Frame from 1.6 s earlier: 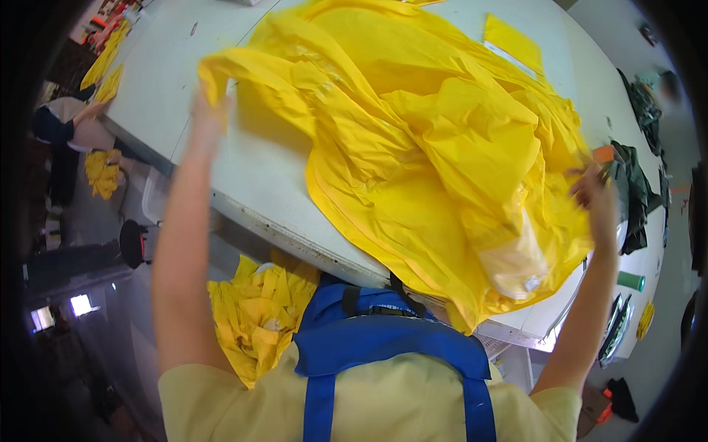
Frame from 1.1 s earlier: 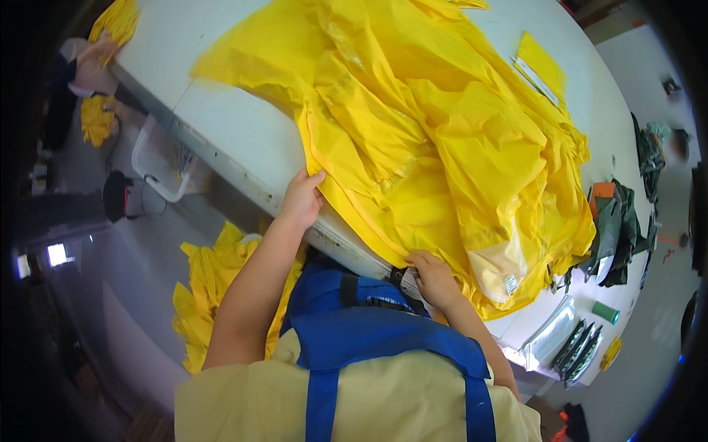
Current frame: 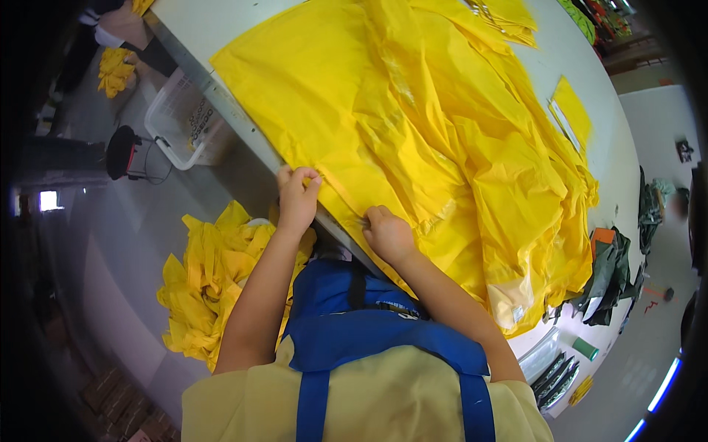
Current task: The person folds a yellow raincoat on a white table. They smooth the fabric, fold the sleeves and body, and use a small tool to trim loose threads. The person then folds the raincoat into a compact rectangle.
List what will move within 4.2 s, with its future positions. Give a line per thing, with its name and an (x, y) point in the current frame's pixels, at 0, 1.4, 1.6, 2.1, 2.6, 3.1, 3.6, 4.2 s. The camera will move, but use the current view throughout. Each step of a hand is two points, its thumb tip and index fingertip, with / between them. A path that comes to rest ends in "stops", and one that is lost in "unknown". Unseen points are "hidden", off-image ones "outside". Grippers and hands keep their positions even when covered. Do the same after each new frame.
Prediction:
yellow raincoat: (426, 155) (408, 134) (407, 133) (394, 118) (376, 102) (390, 104) (391, 86) (421, 95)
small metal thread snips: (366, 223) (421, 174) (426, 176) (434, 176) (401, 134) (450, 124) (399, 149) (399, 157)
left hand: (315, 179)/(312, 176) (326, 141)/(320, 130) (283, 86)/(264, 75) (284, 82)/(277, 66) (265, 112)/(235, 56) (291, 133)/(265, 95) (323, 138)/(332, 120) (341, 156)/(344, 140)
right hand: (366, 229)/(371, 219) (419, 175)/(429, 149) (423, 177)/(433, 150) (428, 176)/(426, 158) (388, 137)/(391, 121) (431, 117)/(436, 103) (350, 149)/(356, 132) (363, 159)/(373, 149)

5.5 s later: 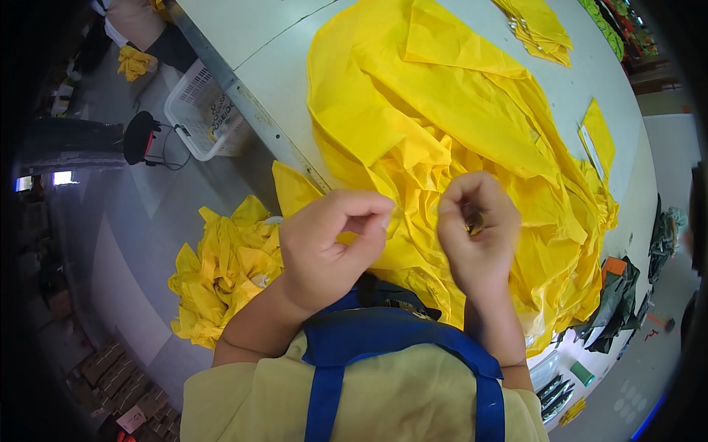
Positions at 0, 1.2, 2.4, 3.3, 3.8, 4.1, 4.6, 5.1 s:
yellow raincoat: (459, 160) (469, 170) (455, 149) (503, 160) (509, 184) (503, 155) (495, 203) (577, 263)
small metal thread snips: (475, 224) (416, 223) (476, 97) (636, 184) (652, 189) (680, 170) (488, 342) (506, 330)
left hand: (379, 219)/(380, 205) (390, 223)/(374, 209) (255, 137)/(252, 128) (461, 63)/(460, 50) (510, 135)/(522, 106) unknown
right hand: (433, 210)/(444, 203) (396, 245)/(420, 216) (481, 97)/(473, 89) (650, 149)/(642, 132) (667, 166)/(663, 143) unknown

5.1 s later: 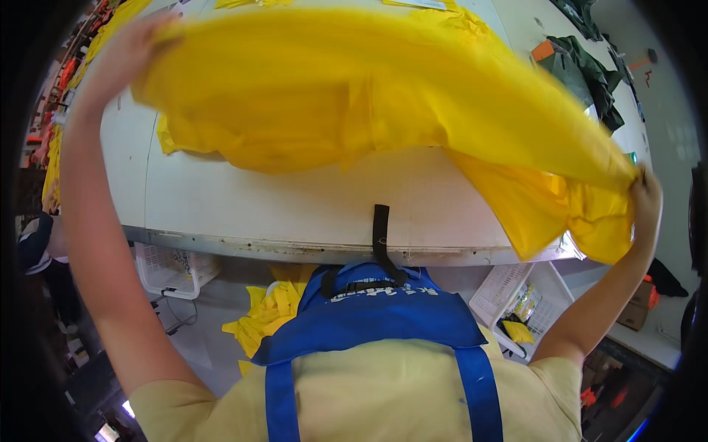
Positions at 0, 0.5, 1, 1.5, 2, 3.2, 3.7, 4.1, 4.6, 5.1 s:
yellow raincoat: (376, 94) (365, 96) (385, 91) (389, 86) (321, 102) (318, 116) (350, 122) (336, 123) (339, 140) (345, 141)
small metal thread snips: (481, 202) (478, 176) (524, 246) (562, 333) hidden (412, 126) hidden hidden hidden (468, 185)
left hand: (172, 43)/(180, 26) (357, 186)/(352, 172) (455, 225)/(465, 181) (331, 116)/(324, 91) (298, 190)/(274, 172) (374, 225)/(378, 209) (331, 245)/(321, 229) (391, 243)/(379, 230) (398, 223)/(384, 211) (387, 244)/(363, 228)
right hand: (634, 180)/(629, 168) (465, 178)/(470, 164) (503, 233)/(505, 231) (536, 354)/(533, 356) (398, 292)/(376, 295) (414, 133)/(406, 126) (438, 179)/(432, 174) (441, 190)/(427, 162) (432, 194)/(413, 186) (457, 181)/(449, 177)

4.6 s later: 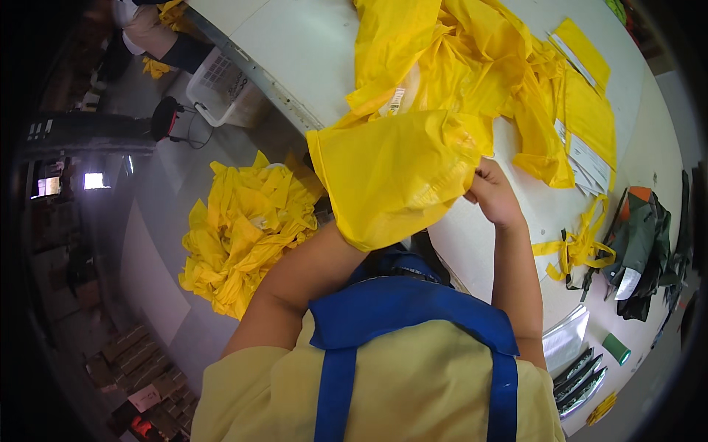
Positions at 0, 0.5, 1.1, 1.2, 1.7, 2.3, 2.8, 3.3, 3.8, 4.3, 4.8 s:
yellow raincoat: (426, 72) (430, 74) (437, 96) (453, 93) (451, 102) (451, 105) (453, 102) (450, 98) (446, 102) (453, 98) (453, 94)
small metal thread snips: hidden (496, 202) (524, 210) (529, 212) (547, 217) stops
left hand: (413, 183)/(412, 169) (389, 183)/(383, 157) (366, 228)/(369, 221) (345, 217)/(346, 209) (399, 215)/(405, 195) (394, 209)/(385, 205) (355, 227)/(349, 227) (346, 224)/(338, 212) (372, 247)/(378, 222) (432, 228)/(443, 196) (412, 202)/(411, 163)
right hand: (461, 167)/(451, 150) (490, 193)/(487, 177) (524, 195)/(517, 189) (535, 188)/(531, 183) (485, 218)/(493, 194) (514, 221)/(517, 203) (506, 185)/(515, 178) (428, 258)/(442, 220) (428, 134)/(434, 134) (495, 213)/(519, 205) (439, 225)/(427, 212)

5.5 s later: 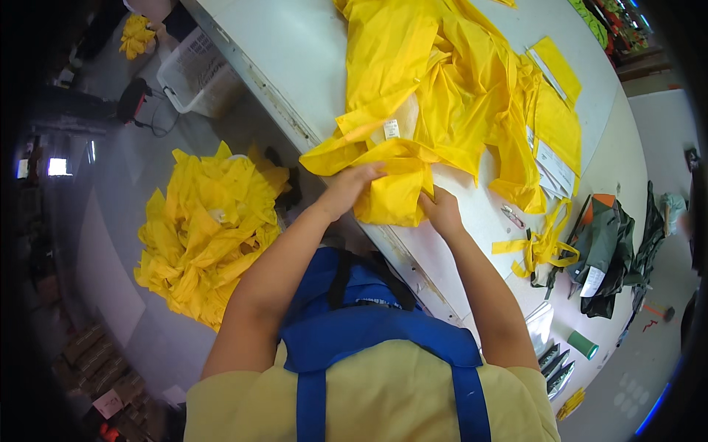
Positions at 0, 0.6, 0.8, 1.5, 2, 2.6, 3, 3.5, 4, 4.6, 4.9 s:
yellow raincoat: (426, 83) (425, 80) (427, 75) (425, 71) (426, 70) (431, 64) (432, 61) (429, 73) (426, 83) (423, 92) (423, 93)
left hand: (375, 177)/(386, 171) (392, 217)/(386, 213) (387, 193)/(381, 197) (388, 179)/(386, 167) (384, 180)/(385, 166) (371, 158)/(372, 151) (367, 152)/(372, 139) (364, 163)/(360, 157) (422, 186)/(426, 178) (418, 186)/(420, 183) (419, 186)/(420, 182)
right hand: (415, 202)/(420, 196) (411, 219)/(411, 197) (409, 202)/(409, 186) (404, 173)/(406, 166) (416, 175)/(415, 157) (422, 156)/(422, 153) (427, 161)/(425, 145) (431, 172)/(427, 166) (438, 183)/(440, 166) (432, 192)/(435, 186) (429, 193)/(434, 190)

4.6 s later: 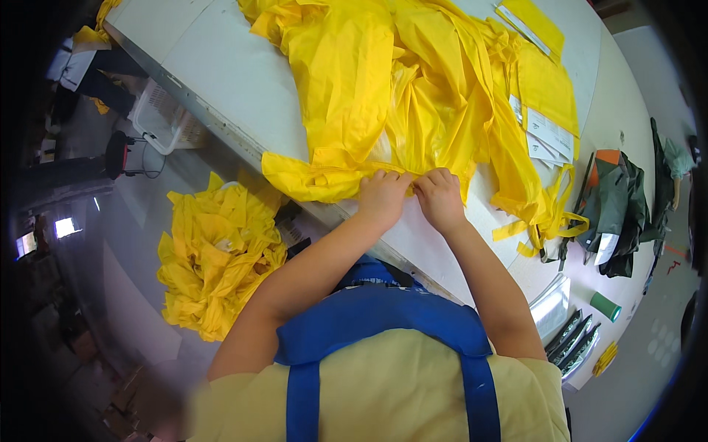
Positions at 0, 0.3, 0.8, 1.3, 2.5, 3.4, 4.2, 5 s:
yellow raincoat: (387, 88) (388, 89) (387, 90) (386, 88) (392, 89) (400, 92) (400, 96) (399, 86)
left hand: (401, 190)/(404, 187) (402, 191)/(403, 187) (405, 194)/(404, 189) (408, 197)/(404, 190) (406, 192)/(398, 190) (416, 188)/(413, 182) (423, 192)/(417, 188) (415, 198)/(409, 197)
right hand: (418, 193)/(420, 186) (415, 195)/(420, 189) (418, 190)/(418, 185) (415, 196)/(419, 188) (420, 199)/(419, 194) (434, 190)/(434, 188) (431, 194)/(434, 191) (432, 198)/(437, 196)

